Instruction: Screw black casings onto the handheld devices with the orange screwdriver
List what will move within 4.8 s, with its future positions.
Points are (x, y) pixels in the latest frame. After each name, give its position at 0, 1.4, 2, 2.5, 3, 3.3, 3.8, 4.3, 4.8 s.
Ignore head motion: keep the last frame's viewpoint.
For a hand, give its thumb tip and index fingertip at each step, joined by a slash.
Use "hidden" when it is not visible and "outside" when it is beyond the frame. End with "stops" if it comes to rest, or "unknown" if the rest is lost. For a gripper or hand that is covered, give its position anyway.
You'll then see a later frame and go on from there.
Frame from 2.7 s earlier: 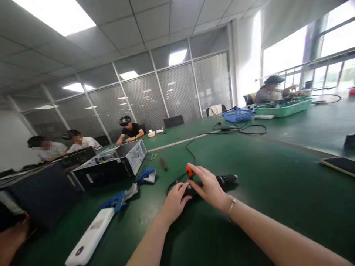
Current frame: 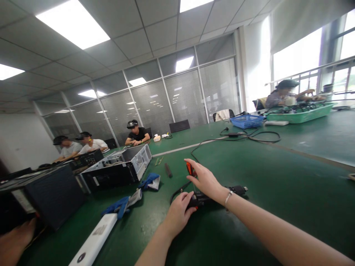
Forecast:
orange-handled screwdriver: (192, 175) (193, 174) (193, 174) (192, 175) (191, 175) (191, 173) (182, 185) (182, 183) (179, 185)
black plastic casing: (202, 198) (202, 197) (203, 196) (202, 197) (202, 197) (201, 198) (191, 200) (191, 200) (186, 203)
left hand: (195, 209)/(195, 193) (194, 208)/(196, 194) (194, 209)/(196, 193) (194, 209)/(195, 193) (194, 209)/(196, 193) (194, 210)/(189, 188) (195, 210)/(190, 194) stops
right hand: (191, 175)/(185, 160) (192, 176)/(187, 159) (193, 176)/(187, 159) (190, 177)/(186, 164) (190, 175)/(184, 161) (190, 170)/(190, 155) (183, 186)/(177, 172) (183, 185)/(177, 170) (178, 187)/(170, 171)

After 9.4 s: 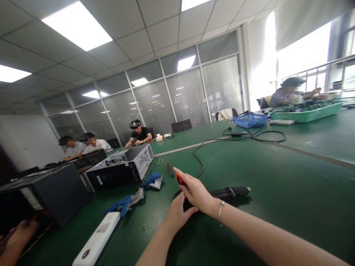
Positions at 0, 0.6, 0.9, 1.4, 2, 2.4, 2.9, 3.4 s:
orange-handled screwdriver: (181, 183) (182, 185) (181, 184) (182, 184) (182, 184) (181, 179) (190, 224) (211, 252)
black plastic casing: (189, 203) (189, 203) (189, 203) (189, 203) (189, 203) (190, 202) (204, 195) (204, 197)
right hand: (183, 186)/(174, 169) (182, 188)/(174, 171) (183, 187)/(174, 171) (182, 188)/(175, 171) (184, 187)/(175, 171) (183, 182)/(179, 163) (190, 234)/(176, 221) (218, 258)/(203, 235)

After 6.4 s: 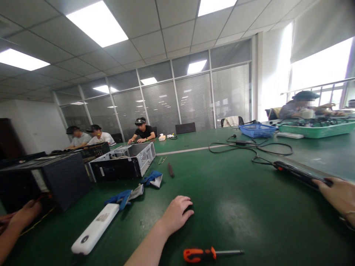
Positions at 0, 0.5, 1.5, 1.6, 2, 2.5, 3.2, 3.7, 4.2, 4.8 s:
black corded handheld device: hidden hidden (314, 186) (314, 186) (314, 186) (314, 186) (314, 186) (318, 189) (281, 188) (248, 186)
black plastic casing: hidden hidden (280, 182) (280, 182) (280, 182) (260, 179) (212, 219) stops
left hand: (194, 213)/(195, 205) (194, 213)/(196, 204) (194, 212)/(196, 205) (194, 212)/(196, 205) (194, 212)/(196, 205) (194, 212)/(196, 205) (203, 233)/(201, 213) (203, 236)/(201, 215) stops

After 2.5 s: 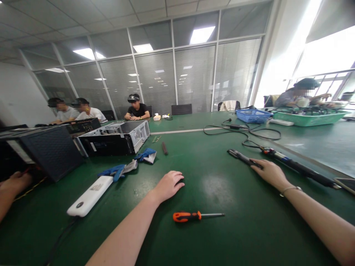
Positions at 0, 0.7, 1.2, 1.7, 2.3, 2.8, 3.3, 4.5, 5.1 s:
black corded handheld device: (300, 168) (300, 168) (297, 168) (265, 166) (235, 164) (201, 177) (201, 178) (196, 178) (196, 177)
black plastic casing: (246, 159) (200, 190) (201, 191) (200, 191) (201, 191) (202, 193) (202, 190) (188, 174) (187, 173)
left hand: (184, 184)/(186, 179) (191, 201)/(190, 185) (191, 203)/(190, 187) (188, 203)/(190, 188) (189, 203)/(191, 188) (189, 203)/(193, 186) (188, 198)/(193, 182) (174, 182)/(176, 172) (173, 182)/(175, 171)
right hand: (251, 165)/(250, 160) (210, 195)/(200, 182) (269, 159)/(276, 154) unknown

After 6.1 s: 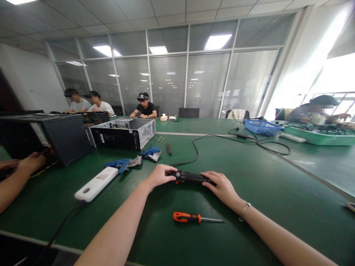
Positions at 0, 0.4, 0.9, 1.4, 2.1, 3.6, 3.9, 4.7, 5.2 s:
orange-handled screwdriver: (196, 219) (196, 219) (196, 219) (194, 213) (204, 166) (199, 167) stops
black corded handheld device: (198, 180) (198, 179) (203, 182) (205, 182) (207, 180) (216, 180) stops
black plastic casing: (190, 176) (190, 175) (195, 178) (197, 179) (195, 177) stops
left hand: (176, 180)/(178, 171) (177, 178)/(179, 173) (184, 187)/(186, 173) (186, 188)/(187, 173) (189, 186)/(191, 172) (193, 188)/(196, 177) stops
right hand: (204, 182)/(201, 174) (204, 181)/(201, 174) (211, 185)/(207, 177) (193, 219)/(189, 212) (203, 169)/(208, 152) (201, 172)/(200, 156) (202, 173)/(199, 158) (202, 172)/(201, 155) (201, 173)/(199, 158)

